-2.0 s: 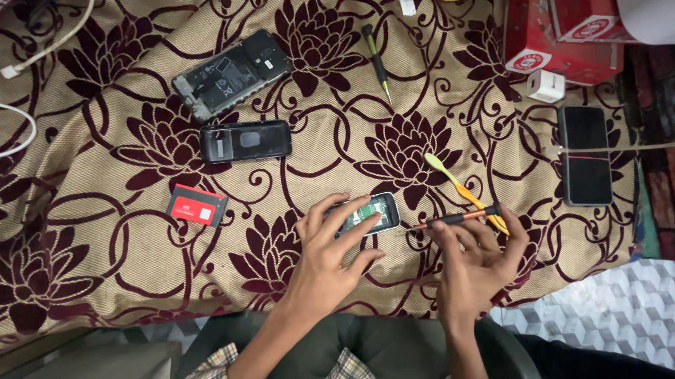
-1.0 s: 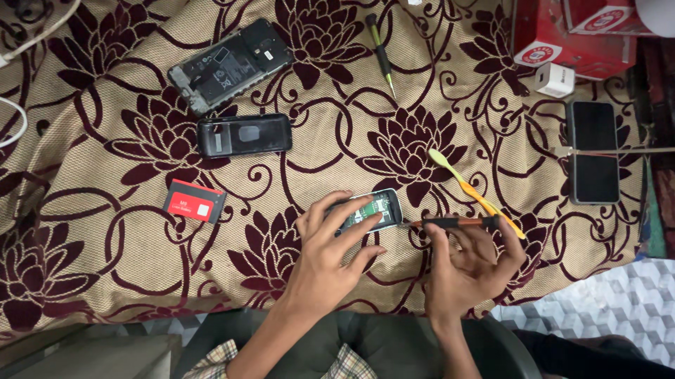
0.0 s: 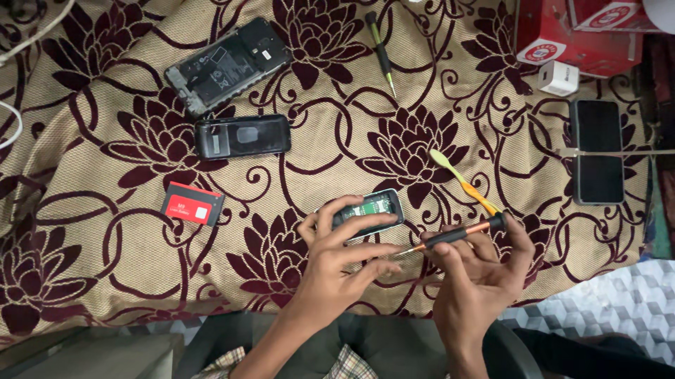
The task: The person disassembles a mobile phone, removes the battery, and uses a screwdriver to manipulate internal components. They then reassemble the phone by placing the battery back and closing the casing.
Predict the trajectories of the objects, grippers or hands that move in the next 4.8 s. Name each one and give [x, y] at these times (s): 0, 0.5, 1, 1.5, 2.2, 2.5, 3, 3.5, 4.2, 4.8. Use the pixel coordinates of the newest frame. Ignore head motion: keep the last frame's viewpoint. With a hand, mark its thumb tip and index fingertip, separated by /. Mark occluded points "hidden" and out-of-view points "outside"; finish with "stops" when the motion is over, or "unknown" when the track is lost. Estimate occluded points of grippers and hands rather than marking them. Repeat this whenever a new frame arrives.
orange and black screwdriver: [454, 235] [460, 245] [453, 258] [437, 253] [446, 236] [443, 235] [436, 235] [426, 223] [434, 228] [436, 223]
left hand: [398, 271]/[400, 254] [391, 262]/[393, 256] [391, 266]/[393, 257] [385, 262]/[390, 257] [387, 256]/[380, 210] [386, 253]/[378, 207] [384, 253]/[380, 212] [372, 240]/[373, 205] stops
right hand: [444, 244]/[506, 216] [444, 251]/[514, 237] [434, 266]/[506, 255] [422, 265]/[478, 246] [435, 241]/[485, 234] [429, 237]/[477, 237] [423, 239]/[464, 241] [416, 230]/[444, 215] [430, 243]/[458, 236] [418, 221]/[467, 217]

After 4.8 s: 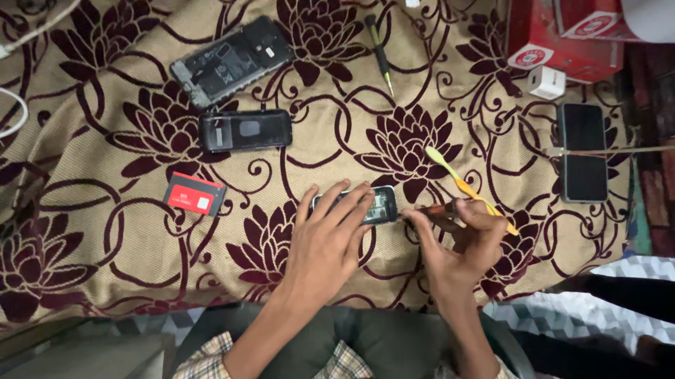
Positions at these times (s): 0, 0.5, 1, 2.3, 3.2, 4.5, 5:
right hand: [414, 211]/[461, 205] [417, 232]/[450, 213] [416, 214]/[453, 206] [422, 218]/[458, 207] [418, 224]/[459, 213] [414, 213]/[459, 221] [422, 222]/[467, 221]

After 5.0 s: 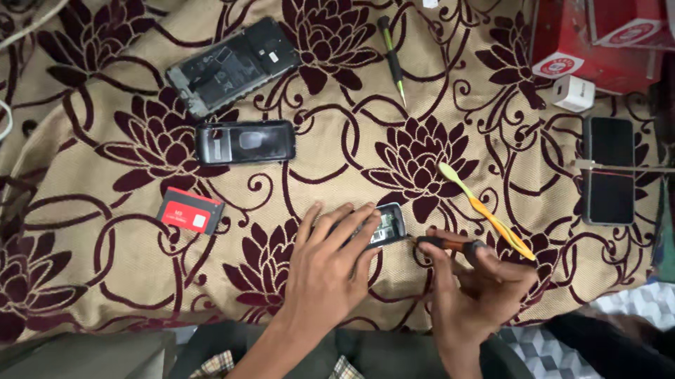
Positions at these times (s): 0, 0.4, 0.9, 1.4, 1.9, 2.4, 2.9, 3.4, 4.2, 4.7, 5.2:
orange and black screwdriver: [447, 243] [421, 250] [427, 252] [428, 247] [448, 247] [446, 251] [446, 247] [434, 242] [449, 233] [417, 163] [283, 93]
small open phone with green circuit board: [367, 228] [366, 229] [366, 227] [365, 226] [366, 225] [361, 229] [364, 228] [363, 226] [364, 224] [343, 208] [343, 218]
left hand: [371, 249]/[374, 217] [369, 250]/[375, 216] [371, 248]/[372, 216] [370, 245]/[373, 214] [370, 246]/[373, 213] [368, 251]/[369, 217] [368, 250]/[372, 215] [367, 248]/[368, 215] [363, 253]/[373, 223] [360, 257]/[347, 229] [362, 260]/[347, 228]
right hand: [435, 252]/[485, 258] [401, 258]/[436, 259] [426, 258]/[455, 255] [419, 243]/[459, 256] [432, 249]/[526, 272] [447, 257]/[485, 267] [441, 245]/[490, 268] [428, 248]/[461, 257] [431, 229]/[475, 243] [411, 176]/[465, 133] [276, 110]/[303, 66]

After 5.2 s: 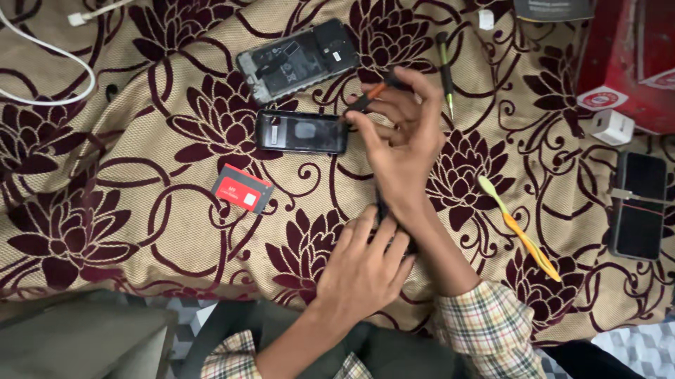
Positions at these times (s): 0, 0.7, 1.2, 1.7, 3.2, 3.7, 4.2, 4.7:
orange and black screwdriver: [367, 96] [360, 98] [422, 102] [416, 110] [442, 120] [457, 139] [506, 186] [516, 215]
left hand: [409, 261]/[398, 229] [408, 261]/[398, 230] [316, 166]/[326, 134] [322, 128]/[321, 122] [356, 138]/[352, 117] [361, 145]/[358, 123] [412, 175]/[418, 157] [431, 226]/[469, 203]
right hand: [355, 111]/[394, 74] [351, 111]/[388, 72] [405, 110]/[470, 77] [403, 121]/[457, 82] [430, 125]/[504, 95] [434, 144]/[518, 138] [493, 187]/[572, 189] [507, 221]/[566, 210]

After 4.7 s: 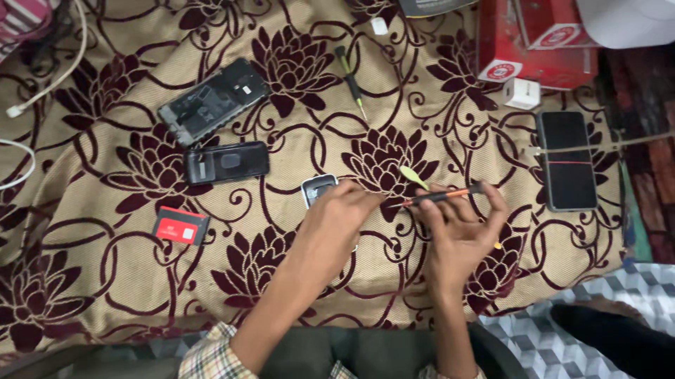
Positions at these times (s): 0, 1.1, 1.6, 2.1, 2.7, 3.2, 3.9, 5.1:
orange and black screwdriver: [438, 196] [437, 202] [433, 211] [432, 212] [431, 211] [428, 211] [434, 207] outside
left hand: [352, 222]/[380, 193] [366, 219]/[373, 213] [369, 214]/[370, 216] [365, 217]/[372, 216] [363, 216]/[370, 216] [363, 218]/[369, 215] [373, 220]/[375, 211] [413, 369]/[409, 364]
right hand: [431, 203]/[482, 181] [428, 210]/[482, 189] [425, 217]/[479, 197] [423, 216]/[478, 198] [421, 213]/[477, 196] [417, 218]/[470, 199] [424, 213]/[478, 194] outside

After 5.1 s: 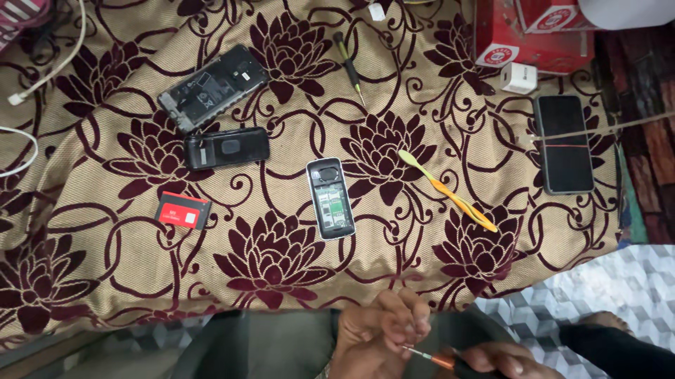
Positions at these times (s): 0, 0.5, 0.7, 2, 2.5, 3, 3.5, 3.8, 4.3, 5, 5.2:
orange and black screwdriver: [460, 367] [457, 363] [455, 364] [471, 355] [475, 360] [493, 354] [507, 352] [507, 349] [508, 349] [425, 236] [411, 227]
left hand: [401, 344]/[397, 339] [400, 337]/[392, 334] [398, 336]/[393, 331] [408, 337]/[402, 326] [412, 339]/[406, 325] [418, 339]/[412, 317] [412, 332]/[407, 310] [414, 332]/[407, 314] [408, 329]/[399, 299] [334, 260]/[338, 223] [330, 253]/[336, 226]
right hand: [536, 369]/[515, 359] [528, 360]/[506, 350] [522, 360]/[501, 350] [517, 365]/[501, 353] [521, 374]/[505, 352] [525, 362]/[519, 345] [529, 366]/[541, 353] [511, 358]/[515, 338] [499, 361]/[524, 339] [417, 243]/[477, 222] [404, 235]/[453, 215]

